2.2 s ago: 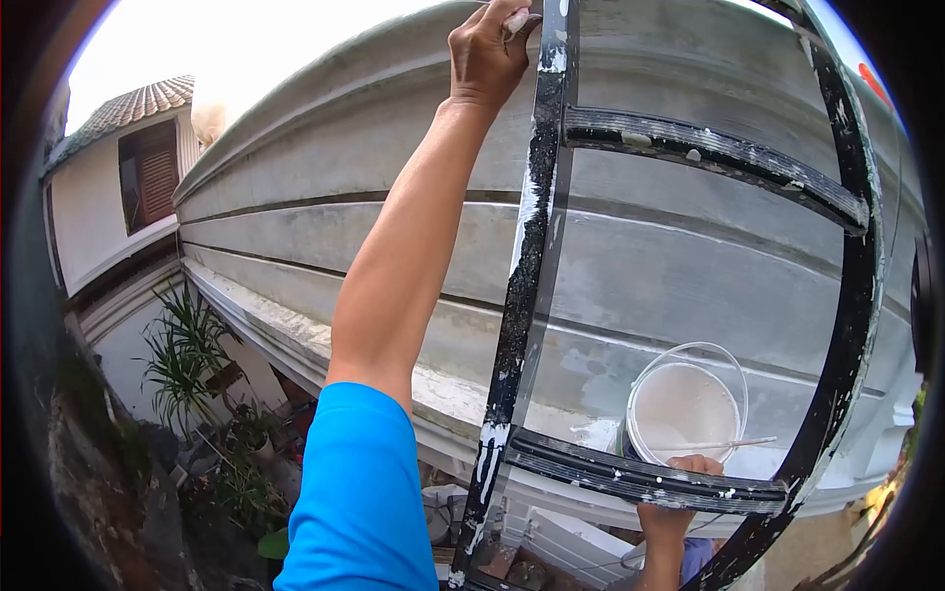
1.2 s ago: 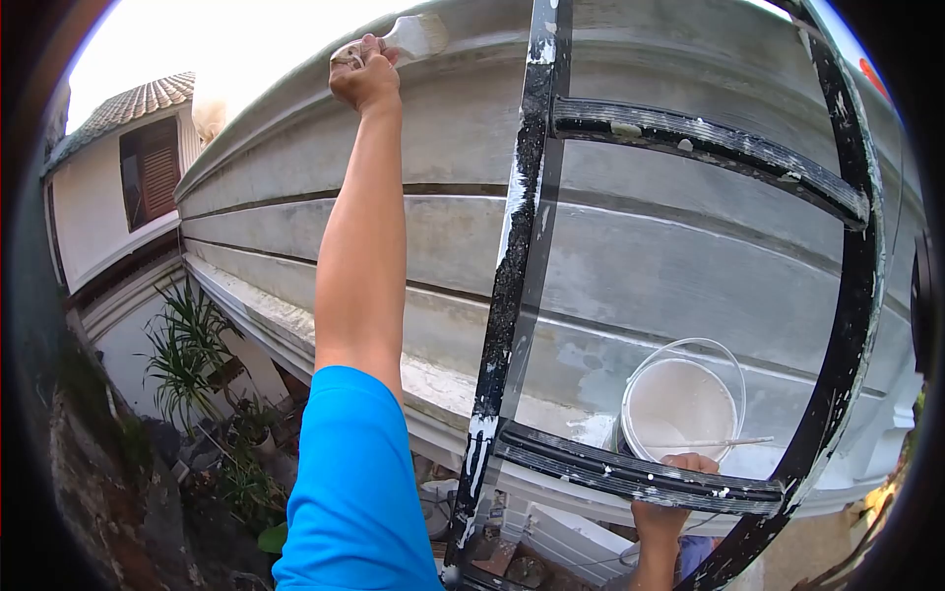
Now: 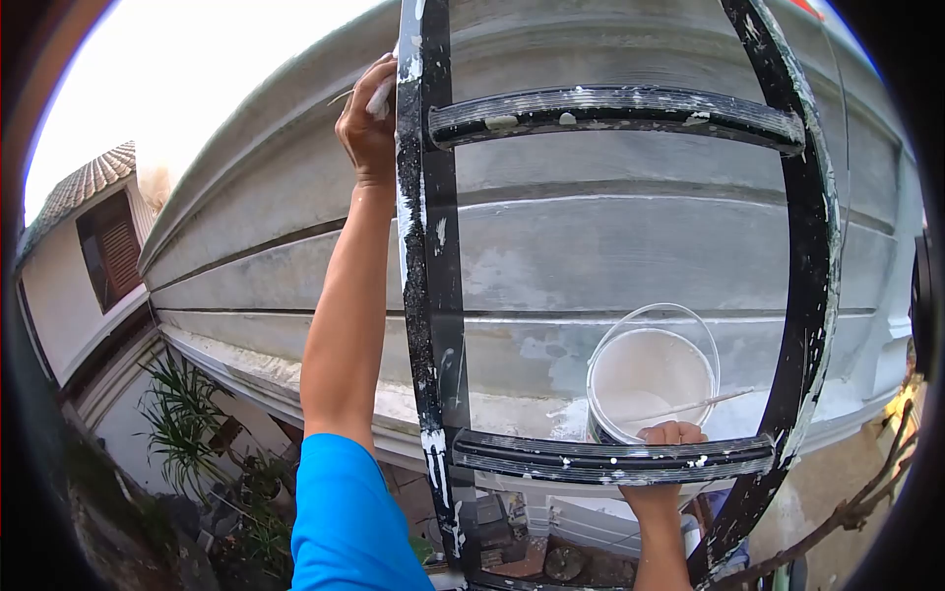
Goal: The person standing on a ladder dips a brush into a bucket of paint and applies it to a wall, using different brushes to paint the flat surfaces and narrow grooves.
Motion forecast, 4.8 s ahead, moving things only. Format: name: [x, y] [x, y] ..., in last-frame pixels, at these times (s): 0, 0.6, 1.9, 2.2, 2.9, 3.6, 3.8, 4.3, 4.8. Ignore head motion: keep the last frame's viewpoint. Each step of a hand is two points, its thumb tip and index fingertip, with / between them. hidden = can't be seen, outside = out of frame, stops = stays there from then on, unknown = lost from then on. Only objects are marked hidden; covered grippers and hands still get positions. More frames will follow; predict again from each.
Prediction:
wide white paintbrush: [385, 89] [467, 31] [489, 25] [470, 36] [530, 43] [520, 309] [605, 344] [664, 356] [663, 376]
left hand: [408, 84]/[391, 65] [425, 126]/[425, 109] [509, 75]/[516, 56] [479, 87]/[487, 69] [537, 89]/[549, 75] [444, 321]/[459, 305] [547, 332]/[561, 325] [666, 372]/[667, 367] [659, 387]/[661, 383]
right hand: [627, 448]/[645, 443] [618, 448]/[645, 447] [616, 448]/[646, 443] [617, 447]/[642, 447] [615, 446]/[646, 445] [620, 455]/[643, 445] [624, 461]/[641, 448] [628, 468]/[637, 448] [629, 467]/[637, 445]

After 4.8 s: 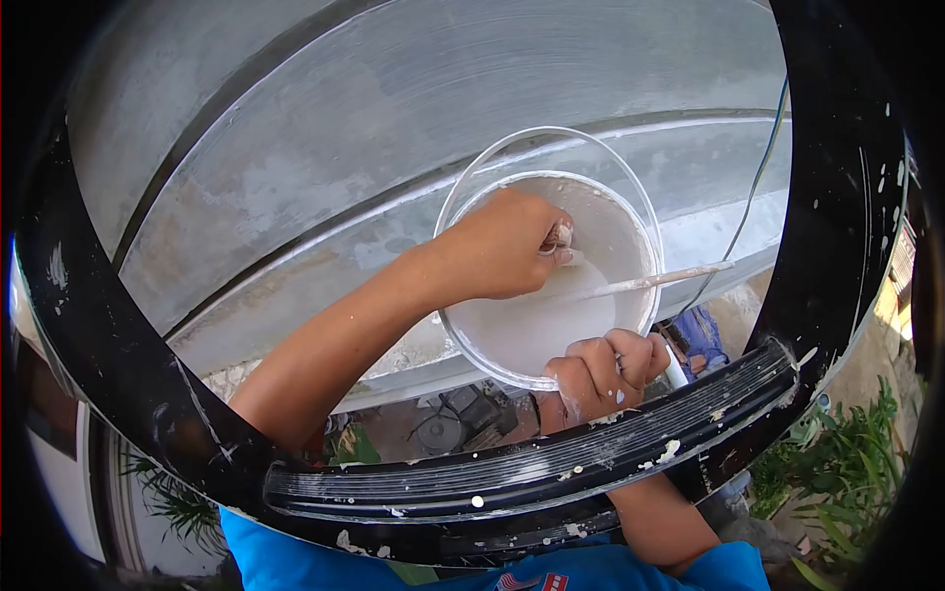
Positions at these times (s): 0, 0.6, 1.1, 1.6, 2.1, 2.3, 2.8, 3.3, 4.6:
wide white paintbrush: [561, 239] [516, 202] [535, 195] [481, 183] [125, 115] hidden hidden hidden hidden
left hand: [559, 259]/[562, 249] [496, 150]/[498, 168] [499, 147]/[497, 170] [361, 167]/[382, 169] [93, 241]/[99, 205] [71, 189]/[83, 152] unknown
right hand: [553, 396]/[552, 370] [556, 397]/[564, 380] [551, 394]/[568, 378] [551, 395]/[569, 381] [531, 397]/[566, 383] [522, 394]/[568, 381] [523, 392]/[568, 380] [540, 393]/[567, 381] [532, 391]/[566, 387]

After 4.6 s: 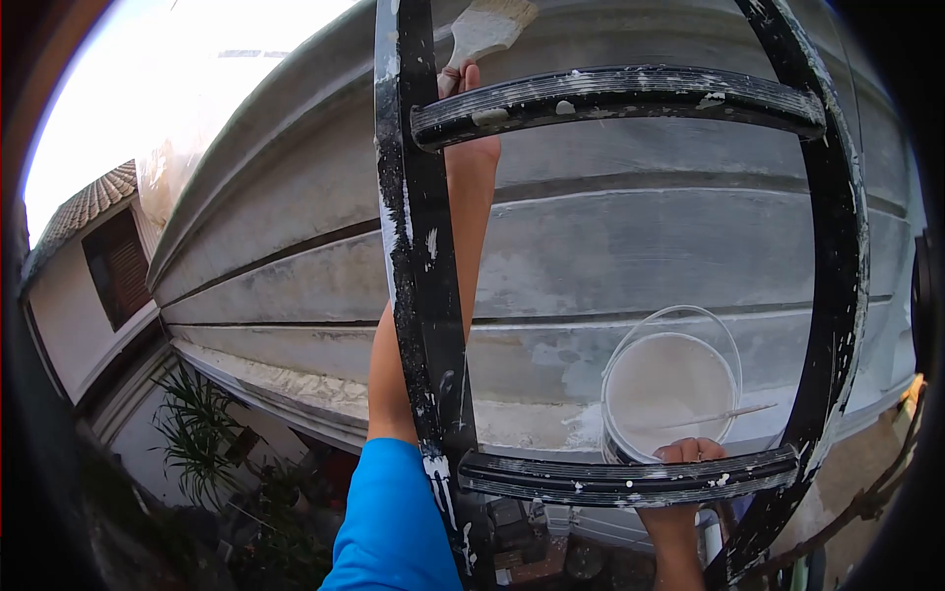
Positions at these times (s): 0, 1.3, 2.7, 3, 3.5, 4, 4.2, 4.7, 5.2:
wide white paintbrush: [478, 38] [255, 125] [268, 123] [374, 82] [319, 129] [459, 78] [361, 133] [533, 100] [462, 35]
left hand: [415, 85]/[432, 66] [244, 131]/[249, 129] [246, 137]/[260, 131] [398, 99]/[375, 86] [334, 134]/[321, 129] [477, 134]/[480, 130] [356, 162]/[358, 153] [531, 158]/[523, 120] [495, 78]/[497, 55]

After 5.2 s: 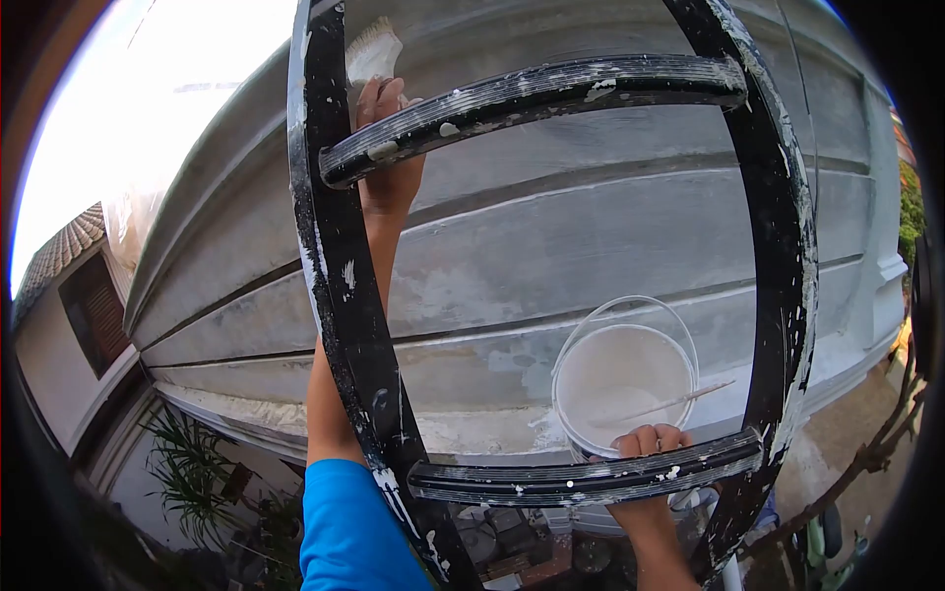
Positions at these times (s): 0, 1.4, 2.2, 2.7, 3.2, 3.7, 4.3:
wide white paintbrush: [371, 66] [380, 106] [572, 65] [298, 191] [363, 119] [411, 80] [414, 235]
left hand: [406, 103]/[405, 80] [394, 170]/[380, 158] [569, 138]/[561, 117] [299, 179]/[309, 167] [311, 210]/[324, 187] [392, 136]/[389, 119] [369, 292]/[373, 262]

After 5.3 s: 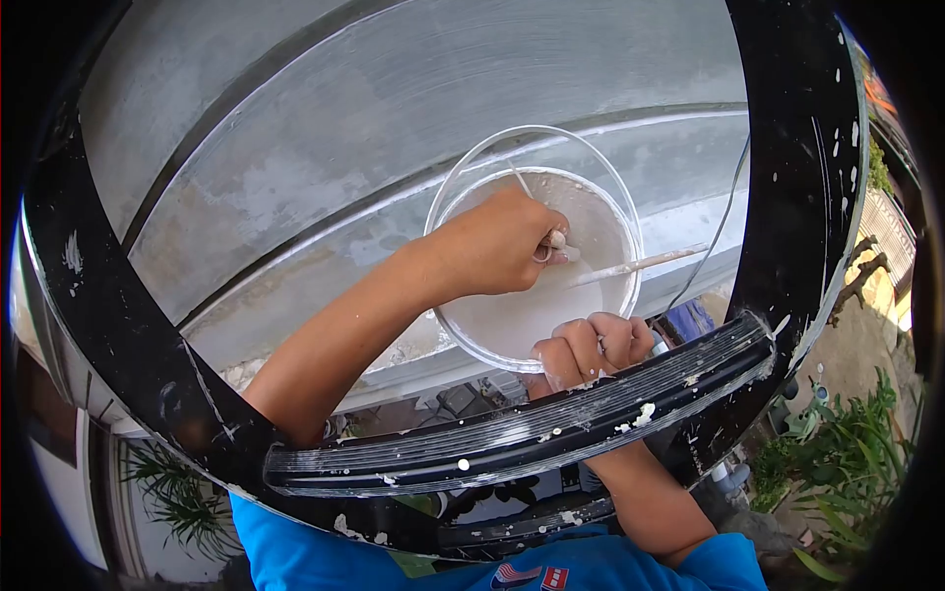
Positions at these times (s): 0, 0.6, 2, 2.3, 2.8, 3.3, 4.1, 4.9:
wide white paintbrush: [558, 244] [500, 210] hidden hidden hidden [132, 47] [67, 173] [73, 138]
white paint bucket with handle: [534, 270] [536, 270] [531, 273] [534, 271] [533, 271] [530, 270] [527, 271] [509, 271]
left hand: [546, 261]/[558, 249] [470, 172]/[474, 188] [148, 22]/[160, 7] unknown
right hand: [544, 380]/[552, 359] [532, 379]/[549, 359] [525, 378]/[554, 371] [526, 379]/[554, 372] [527, 380]/[553, 370] [525, 376]/[554, 368] [524, 374]/[556, 365] [528, 359]/[553, 357]

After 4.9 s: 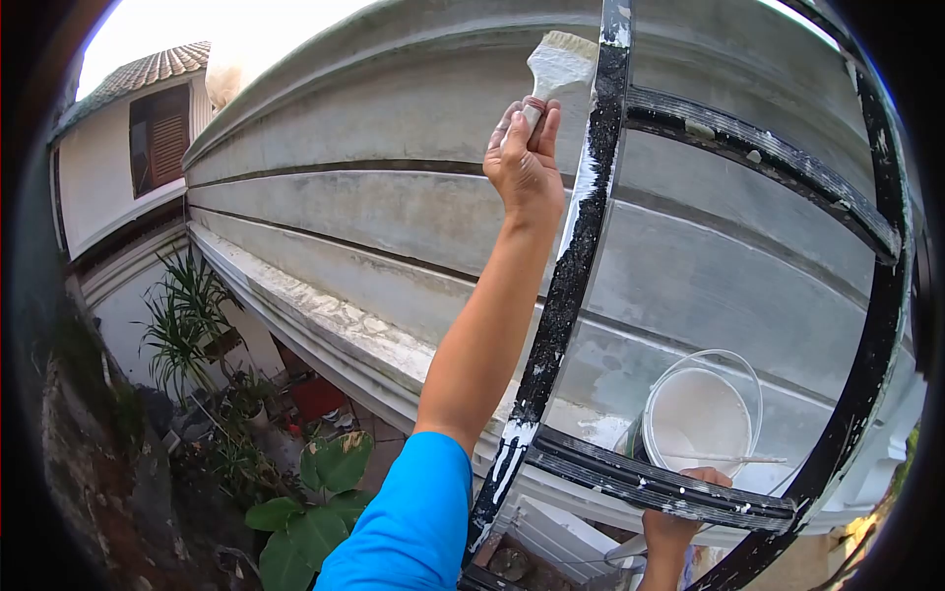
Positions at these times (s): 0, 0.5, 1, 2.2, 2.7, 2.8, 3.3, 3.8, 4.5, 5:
wide white paintbrush: [549, 80] [485, 70] [570, 70] [424, 80] [557, 70] [501, 65] [475, 70] [652, 74] [472, 82] [436, 76]
left hand: [517, 111]/[521, 106] [459, 100]/[468, 94] [570, 88]/[577, 93] [420, 101]/[431, 101] [538, 93]/[549, 99] [483, 88]/[495, 90] [473, 95]/[482, 96] [640, 113]/[637, 130] [465, 103]/[477, 102] [432, 97]/[443, 95]

